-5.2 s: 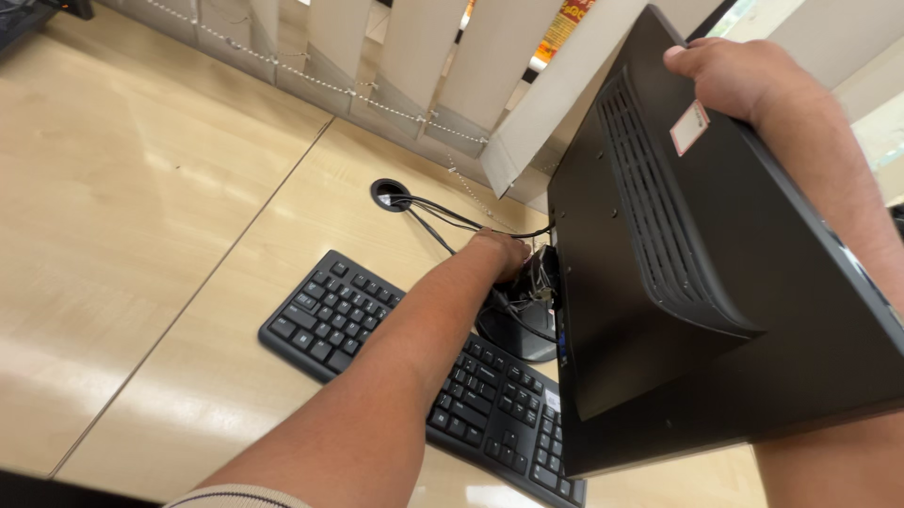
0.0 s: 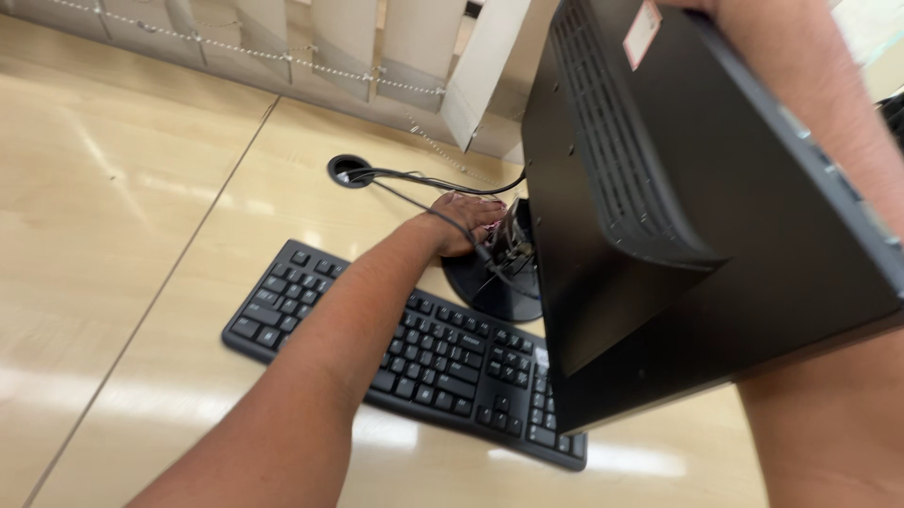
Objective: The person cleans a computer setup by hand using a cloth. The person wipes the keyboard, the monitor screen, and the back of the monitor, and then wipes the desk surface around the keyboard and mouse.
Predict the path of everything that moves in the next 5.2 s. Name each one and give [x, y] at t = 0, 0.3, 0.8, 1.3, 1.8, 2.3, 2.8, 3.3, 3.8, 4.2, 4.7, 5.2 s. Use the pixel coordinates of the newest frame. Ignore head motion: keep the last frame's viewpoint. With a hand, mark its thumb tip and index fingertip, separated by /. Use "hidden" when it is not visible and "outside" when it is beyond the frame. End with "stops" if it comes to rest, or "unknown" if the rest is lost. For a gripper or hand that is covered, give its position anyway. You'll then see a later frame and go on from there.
black HP monitor: hidden [655, 212] [644, 204] [648, 192] [672, 188] [673, 174] [670, 196] [672, 209] [676, 219] [665, 202] [630, 212] [529, 214]
pink patterned cloth: [492, 212] [485, 220] [465, 282] [494, 314] [494, 304] [494, 294] [465, 244] [487, 221] [489, 212] [460, 227] [469, 215] [504, 168]
left hand: [487, 232]/[507, 210] [489, 246]/[502, 222] [467, 317]/[470, 296] [541, 361]/[515, 327] [541, 310]/[552, 295] [497, 334]/[492, 319] [469, 267]/[474, 249] [487, 242]/[503, 227] [493, 236]/[506, 222] [468, 267]/[482, 237] [434, 200]/[437, 230] [650, 193]/[576, 159]

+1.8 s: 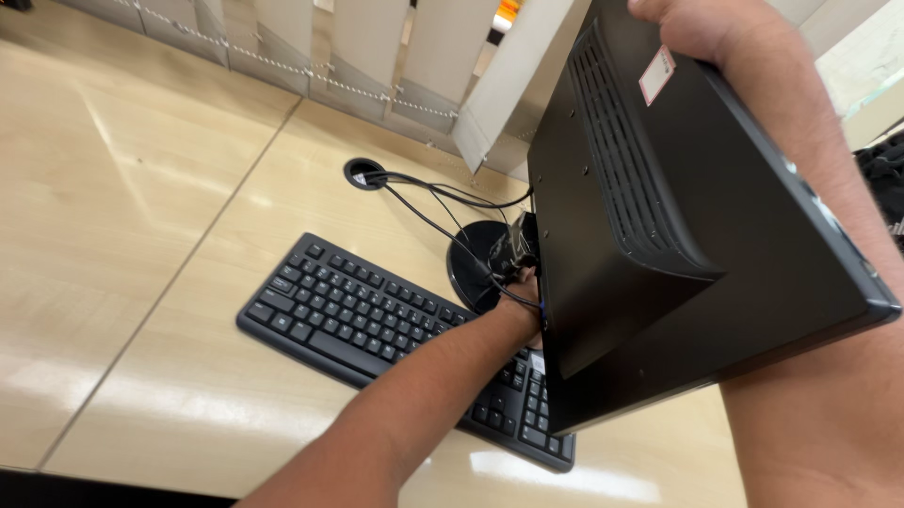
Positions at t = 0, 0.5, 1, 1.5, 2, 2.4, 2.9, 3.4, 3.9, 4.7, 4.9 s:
black HP monitor: [671, 212] [672, 198] [668, 218] [670, 232] [674, 242] [662, 225] [629, 231] [537, 224] [563, 126] [527, 113] [527, 97]
pink patterned cloth: [500, 309] [500, 300] [474, 251] [492, 233] [495, 224] [469, 236] [487, 220] [549, 169] outside outside outside
left hand: [540, 321]/[550, 308] [501, 337]/[495, 325] [477, 273]/[481, 257] [492, 252]/[508, 240] [498, 247]/[511, 235] [474, 274]/[489, 247] [460, 202]/[457, 232] [672, 198]/[611, 166] outside outside outside
right hand: [640, 7]/[644, 25] [643, 19]/[652, 38] [634, 24]/[646, 43] [625, 23]/[640, 44] [637, 16]/[654, 25] [653, 26]/outside [669, 25]/[655, 14] [688, 11]/[690, 16] outside/[682, 4] [565, 63]/[635, 3] [575, 91]/[688, 16]

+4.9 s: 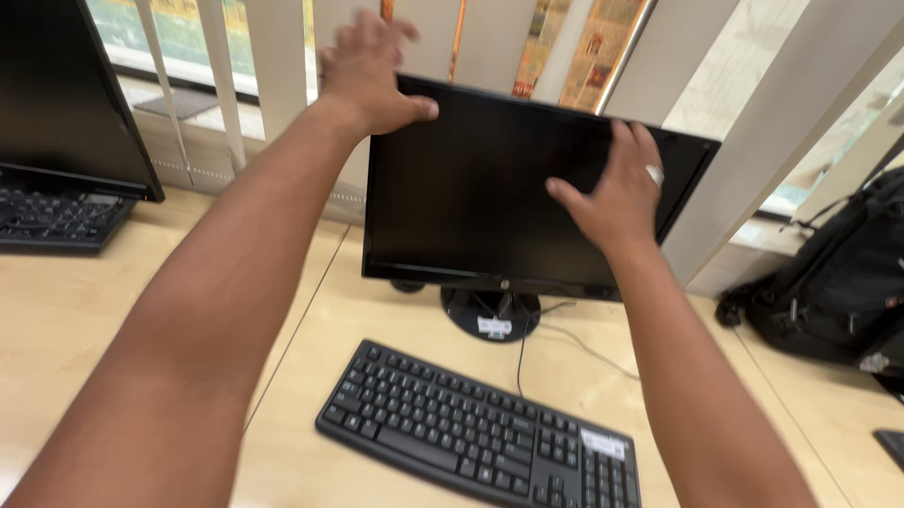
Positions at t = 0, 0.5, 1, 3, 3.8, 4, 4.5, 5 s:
black HP monitor: [523, 190] [526, 220] stops
black keyboard with white sticker: [480, 435] [476, 426] [489, 404] [493, 415] [493, 415] [493, 415] [493, 415] [505, 413]
pink patterned cloth: [357, 155] [367, 332] [377, 322] [460, 461] [491, 427] [675, 478] [471, 446] [620, 441]
left hand: [426, 108]/[408, 34] [402, 345]/[367, 318] [397, 306]/[385, 322] [376, 317]/[371, 317] [375, 321]/[375, 316] [376, 325]/[377, 318] [388, 436]/[397, 322] [393, 414]/[399, 323]
right hand: [553, 186]/[622, 125] outside/[539, 401] [558, 466]/[562, 372] [471, 489]/[465, 455] [495, 460]/[497, 433] [655, 469]/[658, 475] [472, 460]/[475, 450] [619, 453]/[622, 443]

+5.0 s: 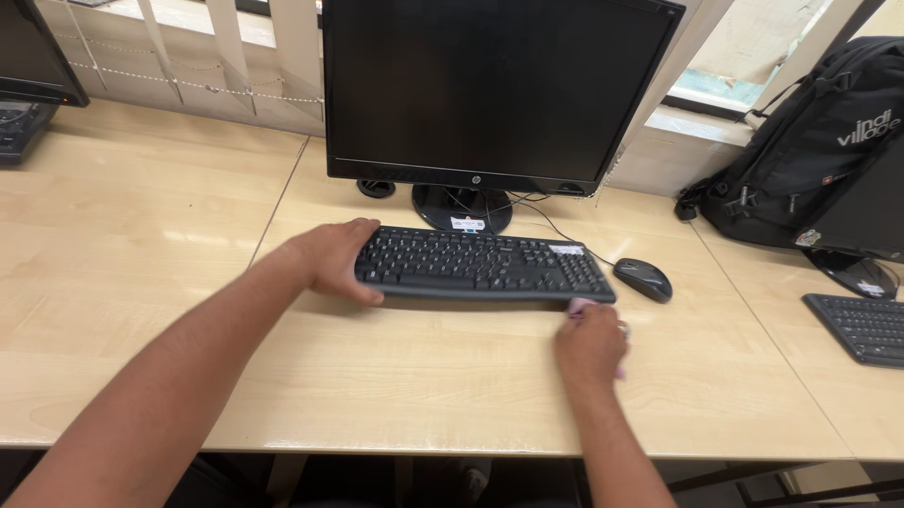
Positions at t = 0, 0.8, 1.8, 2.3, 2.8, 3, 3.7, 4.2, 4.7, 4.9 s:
black keyboard with white sticker: [480, 267] [501, 249] [499, 247] [500, 242] [502, 248] [502, 246] [508, 255] [505, 256] [491, 269] [489, 273]
pink patterned cloth: [579, 310] [611, 308] [473, 297] [521, 302] [357, 300] [489, 304] [435, 281] [390, 319] [635, 285] [556, 224]
left hand: [374, 300]/[370, 222] [408, 272]/[376, 231] [404, 260]/[371, 229] [402, 248]/[370, 227] [401, 249]/[372, 224] [401, 247]/[370, 225] [407, 250]/[378, 216] [403, 255]/[372, 230] [391, 302]/[364, 244] [386, 272]/[355, 237]
right hand: [578, 320]/[581, 313] [540, 260]/[559, 260] [492, 315]/[478, 304] [448, 260]/[486, 243] [363, 324]/[358, 289] [479, 328]/[486, 303] [353, 269]/[355, 257] [399, 343]/[395, 314] [630, 295]/[626, 282] [573, 237]/[554, 226]

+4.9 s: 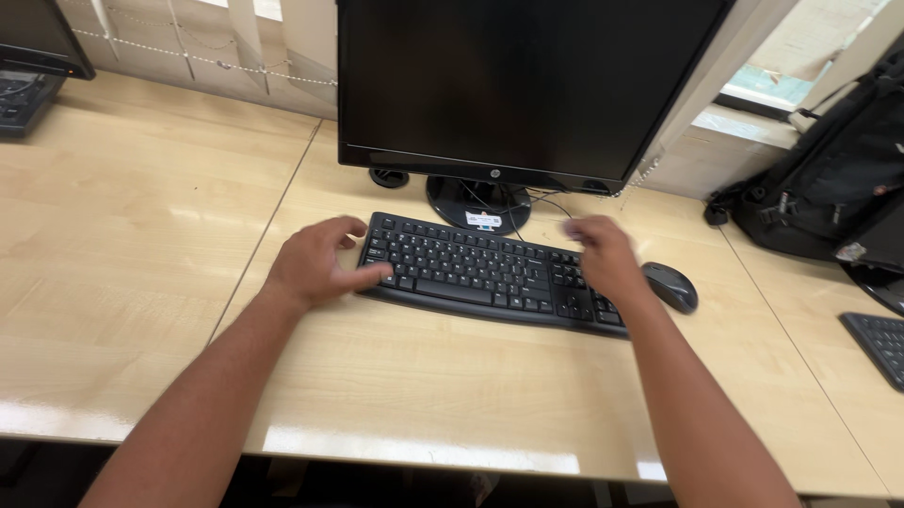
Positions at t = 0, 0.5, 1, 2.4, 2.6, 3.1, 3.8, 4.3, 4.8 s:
black HP monitor: [516, 78] [516, 78] [516, 78] [516, 78] [516, 78] [516, 78] [512, 41] [514, 53] [523, 68]
black keyboard with white sticker: [497, 275] [490, 274] [491, 275] [477, 272] [481, 281] stops
pink patterned cloth: [572, 229] [651, 306] [685, 389] [741, 377] [705, 323] [675, 288] [610, 176] [611, 191] [611, 275]
black wired mouse: [671, 286] [671, 286] [671, 286] [671, 286] [667, 283] [662, 273] [672, 270] [680, 267] [680, 267]
left hand: [390, 272]/[359, 231] [350, 220]/[333, 212] [387, 305]/[382, 207] [387, 311]/[385, 214] [389, 317]/[387, 216] [390, 318]/[382, 217] [318, 97]/[331, 101] [320, 94]/[329, 96] [312, 143]/[307, 169]
right hand: [590, 244]/[570, 230] [621, 265]/[593, 254] [650, 331]/[656, 330] [706, 336]/[735, 310] [659, 296]/[702, 281] [645, 275]/[675, 291] [647, 131]/[616, 166] [652, 147]/[617, 179] [632, 206]/[635, 241]

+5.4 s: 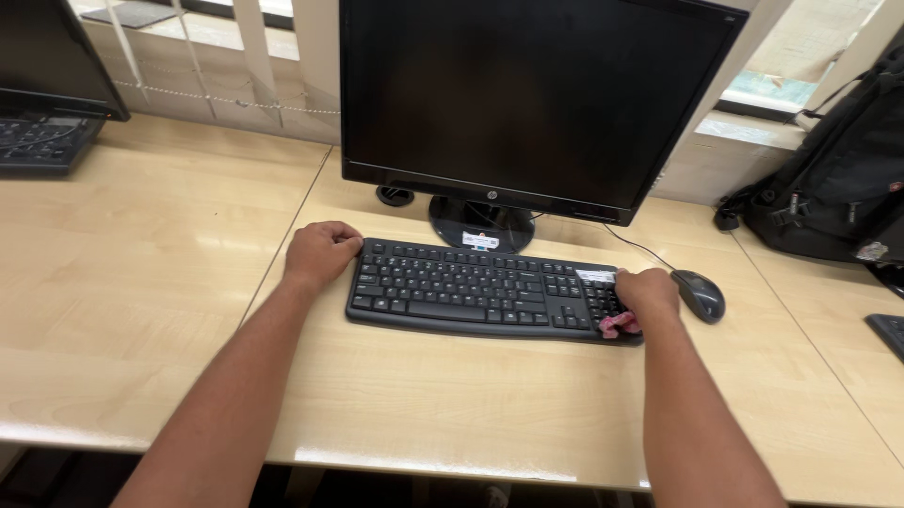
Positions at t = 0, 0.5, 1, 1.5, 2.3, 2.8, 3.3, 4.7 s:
black keyboard with white sticker: [494, 292] [476, 290] stops
pink patterned cloth: [619, 325] [735, 275] [590, 236] [601, 247] [628, 259] [656, 255] [682, 251] [605, 249]
left hand: [357, 242]/[357, 243] [344, 237]/[343, 239] [356, 235]/[350, 240] [357, 235]/[348, 242] [353, 235]/[342, 241] [338, 238]/[328, 248] [343, 232]/[331, 242] [362, 216]/[350, 234]
right hand: [618, 272]/[630, 299] [716, 262]/[732, 267] [598, 240]/[597, 234] [625, 270]/[614, 267] [640, 241]/[635, 231] [607, 210]/[607, 193] [694, 253]/[694, 238] [616, 244]/[614, 240]

